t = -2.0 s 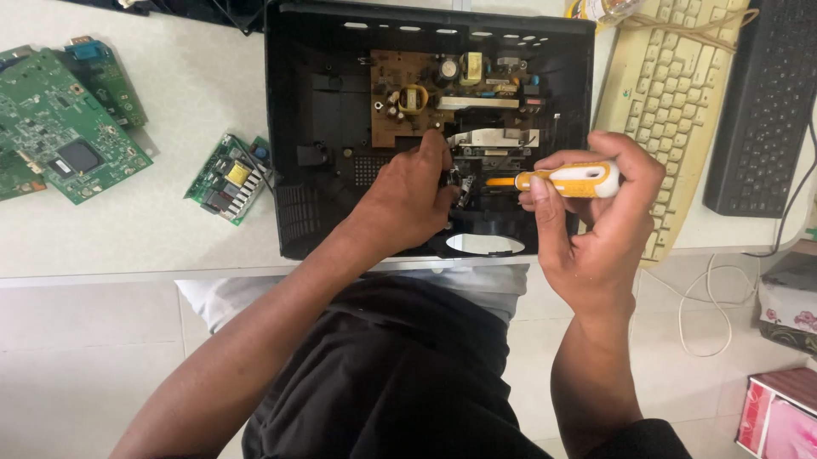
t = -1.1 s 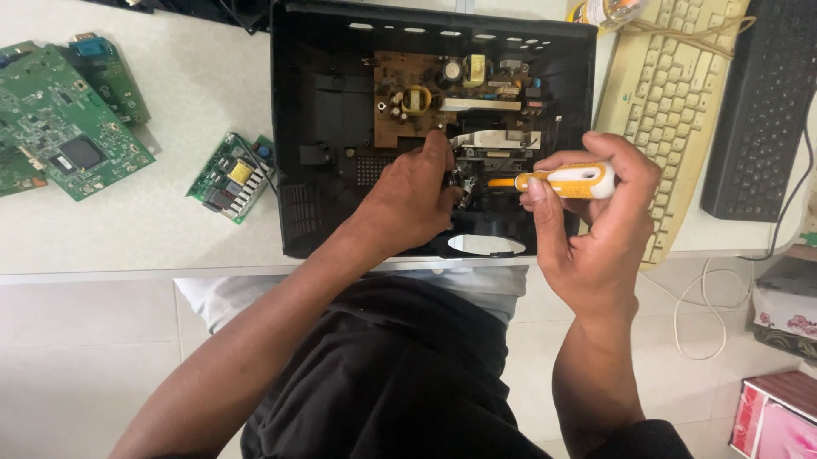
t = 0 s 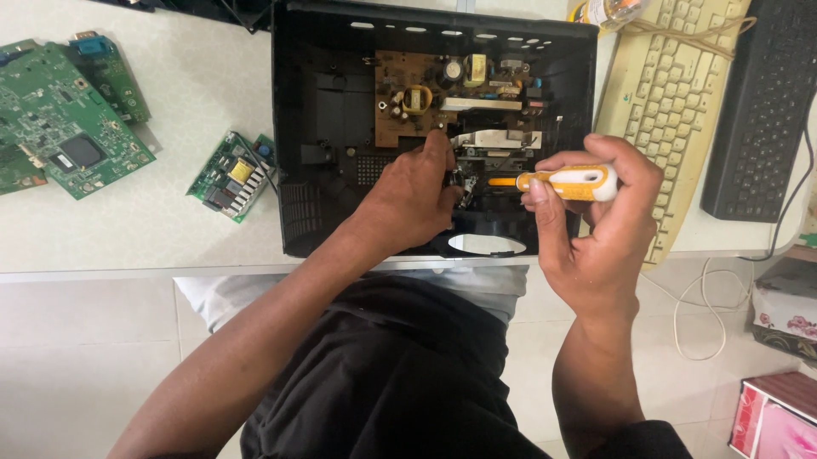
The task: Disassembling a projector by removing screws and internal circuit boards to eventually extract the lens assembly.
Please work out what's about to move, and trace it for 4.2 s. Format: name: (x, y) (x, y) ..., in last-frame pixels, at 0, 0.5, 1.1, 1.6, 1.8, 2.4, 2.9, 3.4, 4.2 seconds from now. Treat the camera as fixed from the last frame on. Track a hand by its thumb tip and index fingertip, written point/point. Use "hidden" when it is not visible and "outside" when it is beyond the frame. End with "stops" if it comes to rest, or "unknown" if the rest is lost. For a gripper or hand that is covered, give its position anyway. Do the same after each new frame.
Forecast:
yellow and white screwdriver: (559, 182) (557, 180) (555, 181) (540, 184) (536, 181) (548, 170) (538, 170) (538, 180) (529, 174)
right hand: (539, 185)/(594, 144) (535, 181)/(589, 143) (536, 181)/(590, 143) (513, 183)/(562, 153) (500, 184)/(555, 153) (514, 168)/(591, 170) (531, 173)/(556, 144) (499, 167)/(541, 141) (528, 178)/(547, 149)

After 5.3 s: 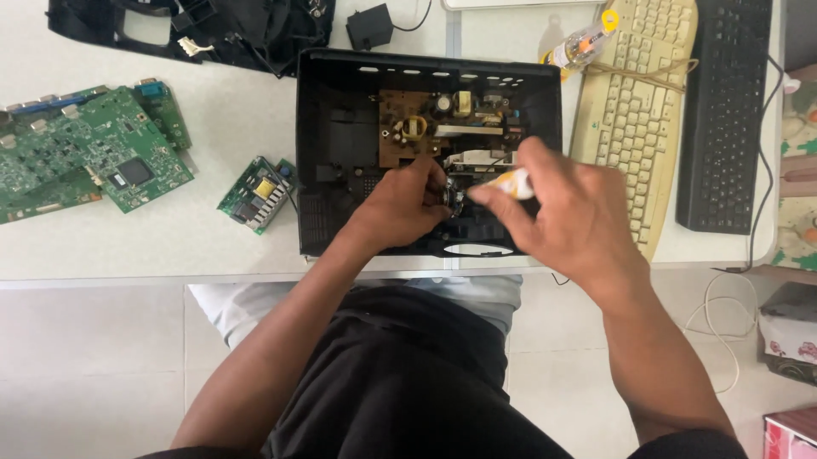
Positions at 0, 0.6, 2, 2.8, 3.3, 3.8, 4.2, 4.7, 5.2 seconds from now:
yellow and white screwdriver: (500, 186) (510, 182) (501, 184) (561, 178) (561, 228) (554, 229) (547, 229) (542, 228) (540, 230)
left hand: (440, 214)/(436, 188) (432, 211)/(434, 185) (436, 207)/(433, 185) (435, 209)/(434, 184) (428, 194)/(434, 175) (442, 153)/(450, 163) (451, 197)/(434, 179) (487, 265)/(427, 207) (472, 279)/(433, 181)
right hand: (476, 182)/(518, 172) (512, 190)/(524, 159) (498, 189)/(501, 157) (580, 162)/(592, 160) (604, 207)/(586, 208) (596, 210)/(580, 210) (592, 208)/(577, 207) (581, 218)/(569, 208) (577, 218)/(566, 211)

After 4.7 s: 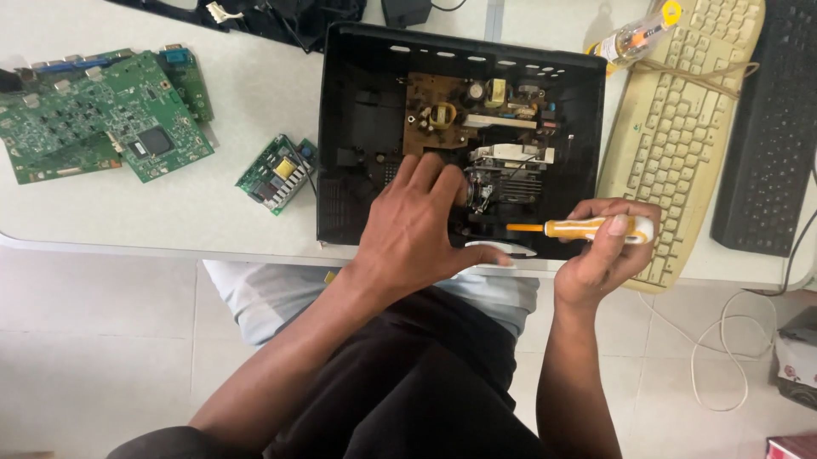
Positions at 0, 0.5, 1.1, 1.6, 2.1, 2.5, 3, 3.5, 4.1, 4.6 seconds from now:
yellow and white screwdriver: (576, 228) (573, 230) (621, 240) (485, 376) (450, 350) (440, 346) (445, 345) (447, 341) (446, 337) (449, 334)
left hand: (512, 262)/(455, 197) (494, 275)/(463, 169) (445, 274)/(448, 269) (263, 411)/(249, 407) unknown
right hand: (620, 221)/(607, 210) (616, 221)/(604, 212) (710, 230)/(659, 223) (464, 367)/(469, 360) (420, 333)/(430, 336) (413, 326)/(423, 334) (422, 313)/(429, 329) (421, 313)/(428, 326) (422, 310)/(434, 326) (427, 306)/(439, 323)

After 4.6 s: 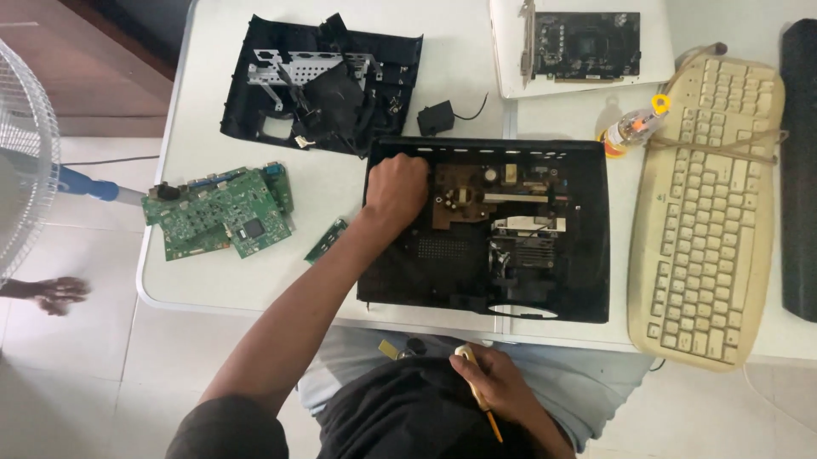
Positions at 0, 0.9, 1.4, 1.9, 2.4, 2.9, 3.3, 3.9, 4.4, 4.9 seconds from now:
small green circuit board with yellow transformer and cable: (329, 240) (329, 240) (329, 240) (329, 240) (337, 247) (292, 235) (311, 231) (333, 223) (315, 219) (316, 227)
left hand: (413, 179)/(409, 184) (358, 68)/(360, 60) (315, 173)/(323, 183) (264, 198)/(298, 195) (348, 266)/(327, 225) (266, 248)/(295, 231) (284, 246)/(315, 214) (349, 257)/(315, 214) (339, 241)/(275, 205) (325, 241)/(310, 208)
right hand: (456, 363)/(469, 381) (463, 357)/(478, 376) (460, 358)/(462, 373) (467, 351)/(464, 365) (463, 352)/(460, 364) (464, 351)/(463, 368) (466, 349)/(465, 368) (463, 354)/(461, 368) (460, 355)/(457, 369) (457, 355)/(455, 370)

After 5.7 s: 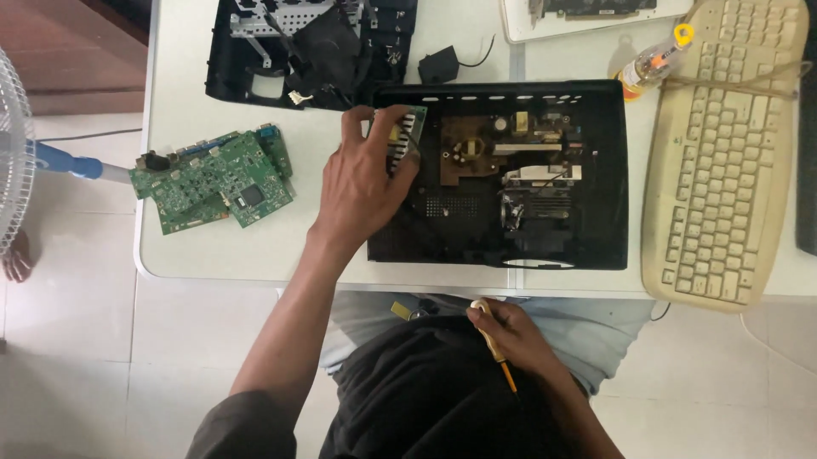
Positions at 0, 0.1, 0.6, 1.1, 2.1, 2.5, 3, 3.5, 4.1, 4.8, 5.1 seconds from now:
yellow and white screwdriver: (495, 346) (495, 345) (496, 349) (490, 356) (480, 347) (476, 342) stops
small green circuit board with yellow transformer and cable: (397, 142) (396, 139) (400, 141) (410, 139) (415, 134) (416, 134) (410, 134) (411, 133) (412, 134) (415, 137) (418, 137)
left hand: (408, 158)/(398, 108) (405, 153)/(398, 110) (385, 164)/(393, 111) (417, 177)/(414, 107) (416, 168)/(413, 117) (409, 171)/(413, 117) (408, 169)/(408, 114) (409, 168)/(410, 114) (411, 166)/(410, 114) (418, 170)/(412, 119) (419, 172)/(412, 118)
right hand: (474, 315)/(479, 330) (474, 313)/(479, 330) (474, 317)/(476, 334) (470, 324)/(469, 337) (459, 320)/(461, 332) (455, 318)/(464, 337) (452, 319)/(459, 336) (451, 318)/(460, 336) (450, 318)/(457, 335) (452, 319)/(461, 338) (453, 320)/(463, 338)

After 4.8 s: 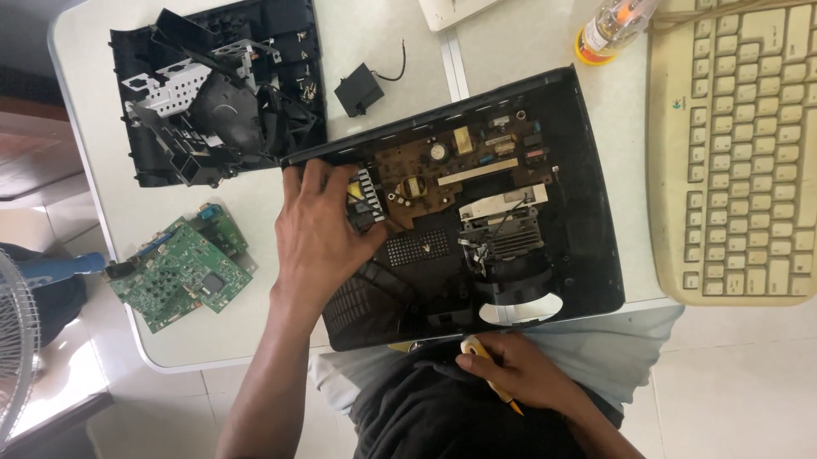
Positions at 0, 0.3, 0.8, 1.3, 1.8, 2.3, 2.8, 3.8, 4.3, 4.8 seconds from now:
yellow and white screwdriver: (492, 374) (493, 374) (486, 381) (547, 376) (539, 369) (550, 362) (547, 361) stops
small green circuit board with yellow transformer and cable: (357, 198) (360, 197) (359, 200) (353, 199) (352, 199) (342, 209) (350, 205) (351, 197) (351, 200) (351, 204)
left hand: (377, 225)/(351, 171) (378, 228)/(351, 170) (382, 228)/(353, 172) (379, 226)/(349, 167) (374, 231)/(348, 170) (358, 244)/(334, 180) (373, 234)/(347, 177) (371, 231)/(349, 165) (375, 233)/(352, 165) (351, 242)/(343, 176)
right hand: (464, 361)/(480, 374) (465, 362)/(481, 375) (468, 399)/(480, 390) (519, 364)/(521, 331) (522, 348)/(517, 327) (524, 342)/(523, 322) (519, 340)/(520, 322) (511, 342)/(511, 321) stops

